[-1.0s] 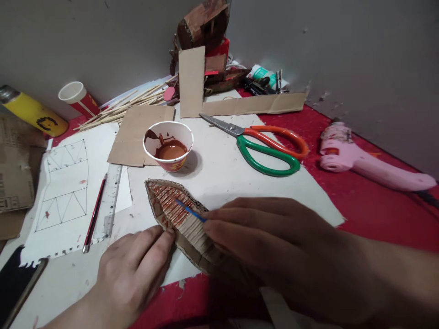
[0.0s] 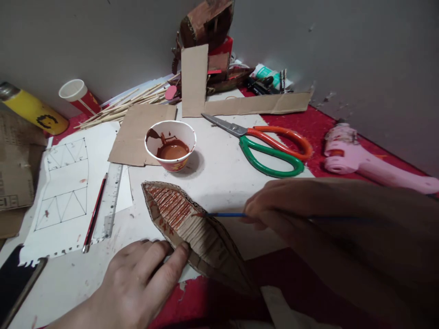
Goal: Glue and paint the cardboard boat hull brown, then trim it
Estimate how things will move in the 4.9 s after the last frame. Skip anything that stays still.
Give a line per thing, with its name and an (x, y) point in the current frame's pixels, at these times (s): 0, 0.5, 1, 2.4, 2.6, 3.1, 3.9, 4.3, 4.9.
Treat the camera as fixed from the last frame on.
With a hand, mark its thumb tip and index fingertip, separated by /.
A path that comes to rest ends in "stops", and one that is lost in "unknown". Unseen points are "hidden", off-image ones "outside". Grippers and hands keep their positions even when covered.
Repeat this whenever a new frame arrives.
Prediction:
cardboard boat hull: (196, 234) (196, 233) (196, 233) (205, 234) (205, 236) (202, 240) stops
blue paintbrush: (241, 216) (231, 226) (232, 227) (265, 226) (268, 222) (312, 216) (181, 124) (172, 122) (220, 109)
left hand: (168, 270)/(185, 249) (169, 269)/(185, 248) (170, 267)/(184, 249) (179, 274)/(196, 248) (182, 271)/(197, 250) (182, 271)/(190, 251) (180, 276)/(193, 257) (178, 270)/(191, 253) (179, 275)/(192, 255)
right hand: (266, 212)/(257, 234) (270, 250)/(258, 257) (271, 255)/(251, 252) (235, 230)/(230, 224) (257, 221)/(254, 236) (279, 215)/(276, 234) (171, 131)/(168, 141) (162, 131)/(160, 144) (230, 84)/(233, 100)

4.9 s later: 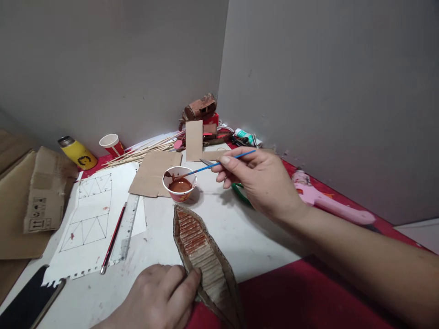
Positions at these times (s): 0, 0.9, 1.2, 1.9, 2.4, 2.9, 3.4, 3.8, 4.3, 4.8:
blue paintbrush: (214, 165) (245, 219) (237, 236) (218, 249) (217, 244) (218, 238) (221, 227) (220, 226) (220, 218) (220, 217)
right hand: (217, 156)/(221, 161) (238, 221)/(232, 222) (235, 239)/(223, 240) (246, 266)/(227, 271) (245, 263)/(227, 270) (244, 255)/(227, 262) (243, 238)/(230, 247) (240, 240)/(227, 244) (238, 234)/(225, 237) (239, 236)/(225, 239)

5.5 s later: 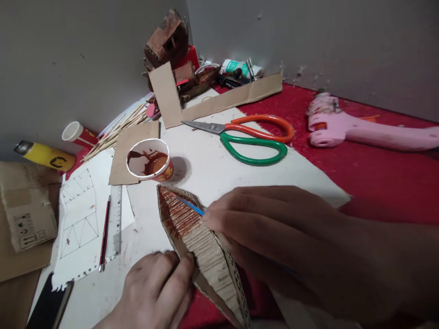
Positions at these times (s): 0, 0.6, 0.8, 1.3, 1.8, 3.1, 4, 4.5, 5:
blue paintbrush: (200, 212) (196, 214) (200, 217) (189, 220) (190, 218) (221, 231) (196, 236) (196, 238) hidden
right hand: (225, 233)/(213, 245) (237, 245)/(211, 243) (236, 248)/(215, 247) (223, 238)/(203, 236) (225, 240)/(206, 242) (218, 235)/(211, 252) (223, 245)/(217, 265) (235, 258)/(210, 269) unknown

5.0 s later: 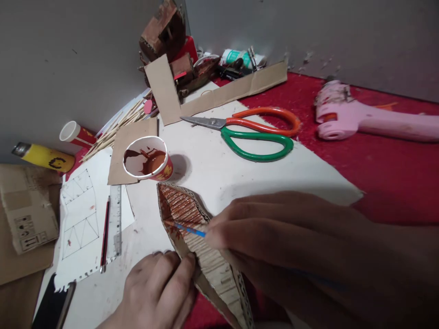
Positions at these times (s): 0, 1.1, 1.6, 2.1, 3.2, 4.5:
blue paintbrush: hidden (195, 221) (200, 231) (200, 236) (203, 242) (208, 256)
left hand: (187, 279)/(191, 262) (186, 277)/(190, 259) (187, 277)/(191, 259) (187, 277)/(192, 260) (187, 278)/(192, 260) (187, 286)/(190, 279)

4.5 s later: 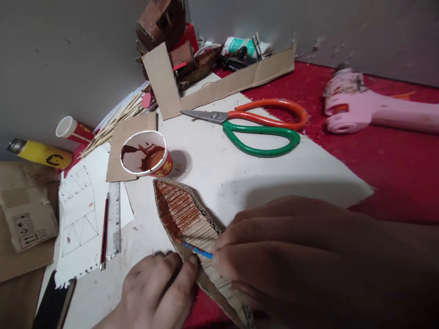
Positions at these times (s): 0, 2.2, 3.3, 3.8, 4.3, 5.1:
cardboard boat hull: (203, 244) (202, 244) (204, 247) (200, 251) (197, 261) (198, 243)
blue paintbrush: (209, 255) (209, 260) (208, 246) (212, 263) (216, 245) (226, 205)
left hand: (187, 284)/(190, 277) (187, 281)/(188, 280) (201, 311)/(198, 276) (189, 299)/(199, 274) (111, 253)/(112, 238) (135, 202)/(144, 193)
right hand: (246, 271)/(238, 290) (249, 288)/(243, 313) (256, 259)/(248, 293) (238, 275)/(251, 297) unknown

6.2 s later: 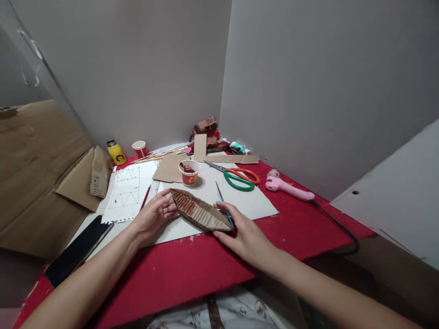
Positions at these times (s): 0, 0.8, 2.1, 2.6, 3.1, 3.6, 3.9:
cardboard boat hull: (200, 212) (190, 212) stops
blue paintbrush: (224, 201) (246, 164) (207, 154) (214, 154) (214, 154) (221, 157) (220, 173)
left hand: (174, 196)/(174, 191) (165, 186)/(165, 190) (194, 180)/(192, 166) (196, 179)/(191, 168) (195, 181)/(193, 167) (180, 169)/(180, 168) (166, 180)/(169, 184)
right hand: (219, 229)/(215, 206) (244, 170)/(234, 157) (206, 151)/(207, 158) (212, 148)/(215, 155) (216, 145)/(219, 152) (223, 148)/(226, 159) (221, 164)/(222, 172)

